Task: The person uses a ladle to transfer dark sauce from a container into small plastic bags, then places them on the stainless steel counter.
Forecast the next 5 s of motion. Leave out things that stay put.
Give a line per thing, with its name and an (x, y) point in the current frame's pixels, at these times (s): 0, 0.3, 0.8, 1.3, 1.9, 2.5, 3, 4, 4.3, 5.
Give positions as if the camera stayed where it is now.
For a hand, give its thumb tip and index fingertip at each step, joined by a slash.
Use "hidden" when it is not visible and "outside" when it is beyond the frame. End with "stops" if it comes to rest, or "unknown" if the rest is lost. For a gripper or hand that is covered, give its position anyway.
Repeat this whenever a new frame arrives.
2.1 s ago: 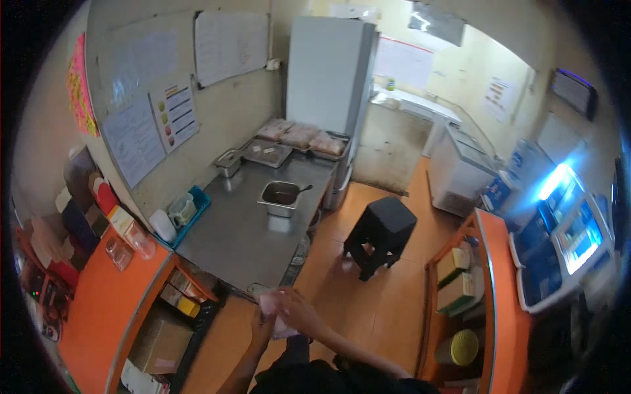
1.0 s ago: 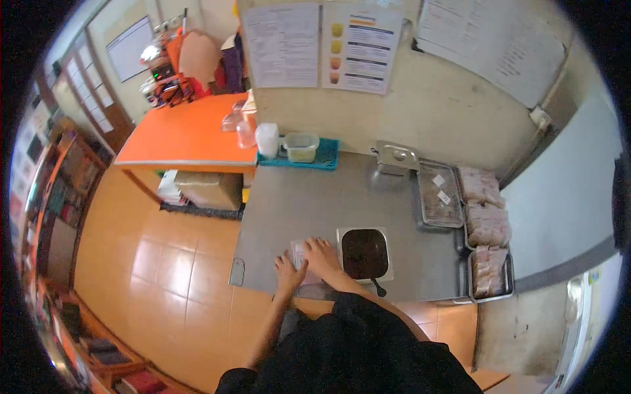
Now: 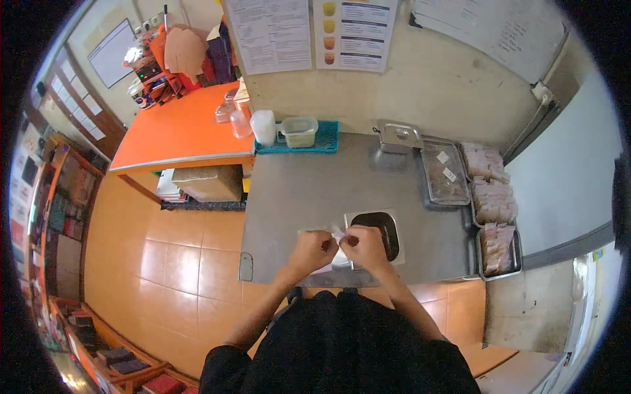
black ladle: hidden hidden hidden (396, 245) (393, 259) (419, 233) (422, 238) (432, 239) (419, 254) (385, 266)
small clear plastic bag: (337, 242) (339, 241) (347, 248) (335, 246) (333, 245) (344, 219) (362, 223) (384, 229) (375, 227) (382, 247)
left hand: (335, 246)/(330, 242) (342, 247)/(338, 225) (358, 260)/(357, 232) (343, 254)/(336, 232) (342, 252)/(333, 234) (357, 225)/(347, 205) (371, 229)/(362, 205) (391, 236)/(388, 206) (382, 236)/(377, 210) (375, 241)/(374, 236)
right hand: (342, 242)/(346, 243) (356, 235)/(359, 233) (371, 250)/(376, 244) (397, 241)/(395, 242) (410, 258)/(403, 258) (452, 249)/(446, 246) (454, 255)/(446, 250) (461, 261)/(453, 253) (443, 267)/(437, 261) (396, 247)/(398, 245)

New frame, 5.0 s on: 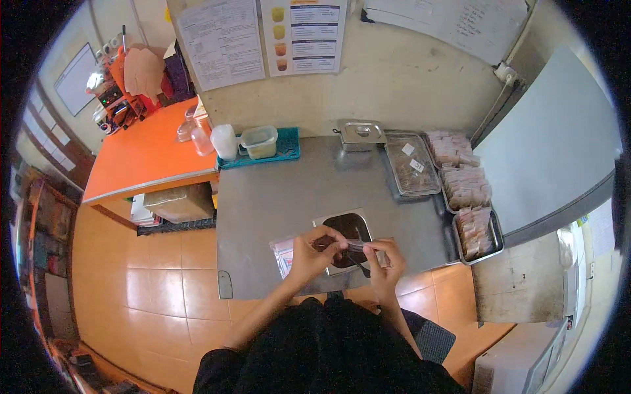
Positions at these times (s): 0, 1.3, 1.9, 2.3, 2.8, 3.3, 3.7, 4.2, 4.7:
black ladle: (359, 265) (359, 265) (359, 265) (359, 265) (359, 265) (359, 265) (359, 265) (350, 253) (371, 256)
small clear plastic bag: (353, 248) (268, 221) (274, 220) stops
small clear plastic bag: hidden hidden (296, 250) (305, 261) (313, 260) (322, 265) (308, 265) (304, 259) (293, 251)
left hand: (345, 244)/(343, 240) (265, 234)/(262, 230) (289, 253)/(292, 256) (307, 254)/(301, 251) (307, 269)/(304, 264) (322, 280)/(322, 246) (318, 274)/(313, 252) (314, 268)/(303, 250) (308, 253)/(292, 235)
right hand: (367, 247)/(369, 245) (309, 260)/(313, 253) (301, 254)/(304, 252) (311, 266)/(316, 262) (325, 265)/(333, 262) (340, 267)/(339, 262) (361, 268)/(369, 266) (351, 248)/(349, 247) (389, 262)/(381, 259)

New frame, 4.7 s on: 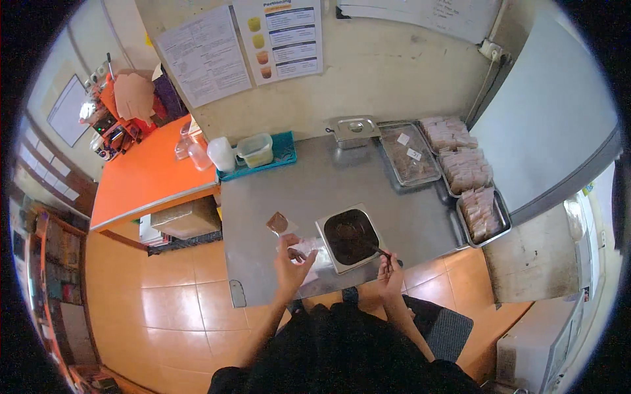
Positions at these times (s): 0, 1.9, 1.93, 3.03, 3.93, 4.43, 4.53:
black ladle: (379, 250) (407, 232) (408, 233) hidden (374, 260) stops
stack of empty plastic bags: (306, 263) (306, 263) (306, 263) (306, 263) (297, 263) (286, 261) (286, 261)
small clear plastic bag: (300, 253) (353, 226) (352, 226) (336, 244) (279, 225) stops
left hand: (314, 253)/(297, 237) (361, 237)/(348, 200) (360, 238)/(347, 201) (325, 240)/(326, 239) (288, 253)/(286, 249) (300, 252)/(303, 252) (301, 253)/(302, 252)
right hand: (397, 254)/(388, 252) (444, 252)/(429, 245) (443, 254)/(429, 247) (343, 241)/(346, 238) (319, 259)/(321, 249) (306, 255)/(308, 247) (309, 254)/(311, 249)

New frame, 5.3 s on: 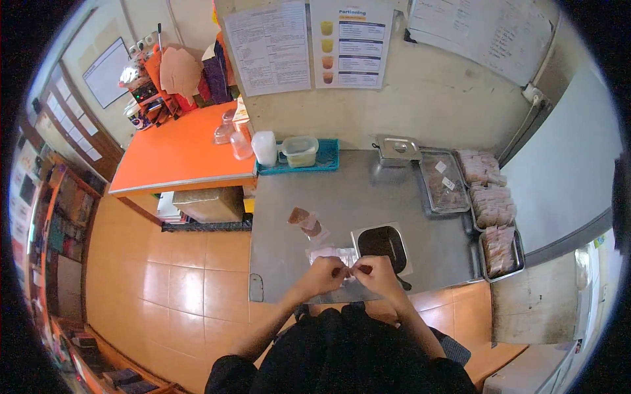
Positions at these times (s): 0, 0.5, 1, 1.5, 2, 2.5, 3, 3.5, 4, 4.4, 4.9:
black ladle: (400, 280) (400, 280) (400, 280) (394, 253) (390, 263) (412, 257) (416, 265) (427, 258) (416, 269) (416, 266) (358, 283)
small clear plastic bag: (348, 271) (352, 268) (352, 267) (345, 263) (333, 261) (335, 247) (358, 237) (385, 241) (387, 242) (385, 239) (392, 247)
left hand: (348, 271)/(345, 271) (354, 279)/(352, 246) (364, 276)/(360, 252) (356, 271)/(347, 252) (343, 267)/(330, 250) (347, 246)/(338, 241) (371, 242)/(363, 219) (392, 248)/(385, 216) (394, 248)/(388, 216) (391, 248)/(385, 223) (390, 246)/(385, 242)
right hand: (353, 271)/(355, 269) (373, 257)/(372, 253) (392, 266)/(401, 258) (393, 257)/(393, 257) (407, 270)/(401, 267) (435, 273)/(428, 269) (439, 279)/(430, 274) (451, 279)/(444, 272) (420, 290)/(425, 283) (436, 276)/(432, 269) (401, 254)/(404, 248)

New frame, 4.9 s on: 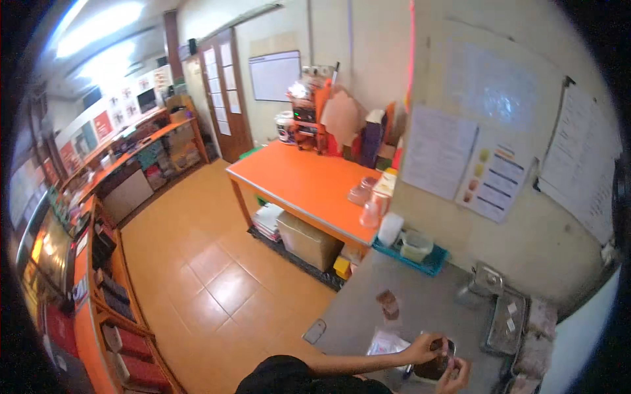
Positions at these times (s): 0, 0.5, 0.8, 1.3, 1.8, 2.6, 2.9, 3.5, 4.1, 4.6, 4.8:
stack of empty plastic bags: (386, 347) (386, 347) (386, 347) (386, 347) hidden hidden (403, 345) stops
small clear plastic bag: (446, 355) (426, 347) (409, 351) (387, 306) hidden hidden (390, 285) stops
small clear plastic bag: hidden hidden hidden hidden hidden hidden (396, 342) (400, 345) (404, 351) stops
left hand: (445, 353)/(444, 348) (424, 346)/(425, 344) (409, 348)/(412, 347) (386, 309)/(387, 304) (421, 349)/(424, 345) (402, 344)/(405, 341) (389, 331)/(388, 325) (396, 344)/(390, 352) (398, 351)/(391, 350) (404, 365)/(414, 343) (402, 363)/(417, 337)
right hand: (452, 362)/(455, 358) (431, 350)/(433, 349) (416, 349)/(421, 350) (387, 356)/(390, 356) (413, 340)/(417, 338) (399, 342)/(405, 338) (404, 349)/(407, 348) (400, 350)/(399, 350) (405, 353)/(408, 353) (426, 354)/(428, 351) (421, 358)/(422, 357)

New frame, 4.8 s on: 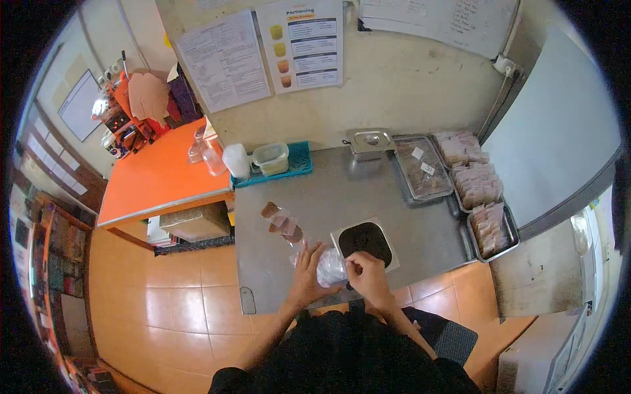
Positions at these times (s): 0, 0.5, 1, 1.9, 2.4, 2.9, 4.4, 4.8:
black ladle: (352, 276) (355, 271) (361, 264) (398, 256) (401, 256) (403, 257) (347, 281) (347, 281)
small clear plastic bag: (331, 267) (318, 265) (306, 269) (322, 243) (343, 238) (366, 236) (358, 254) (355, 258)
left hand: (336, 277)/(327, 246) (327, 270)/(314, 257) (317, 269)/(314, 269) (335, 246)/(324, 226) (352, 244)/(339, 221) (371, 245)/(361, 219) (357, 257)/(352, 249) (348, 255)/(348, 252)
right hand: (348, 263)/(349, 261) (352, 274)/(362, 268) (360, 266)/(362, 260) (420, 267)/(409, 263) (430, 269)/(418, 264) (427, 274)/(420, 266) (374, 258)/(376, 255) (366, 258)/(369, 255)

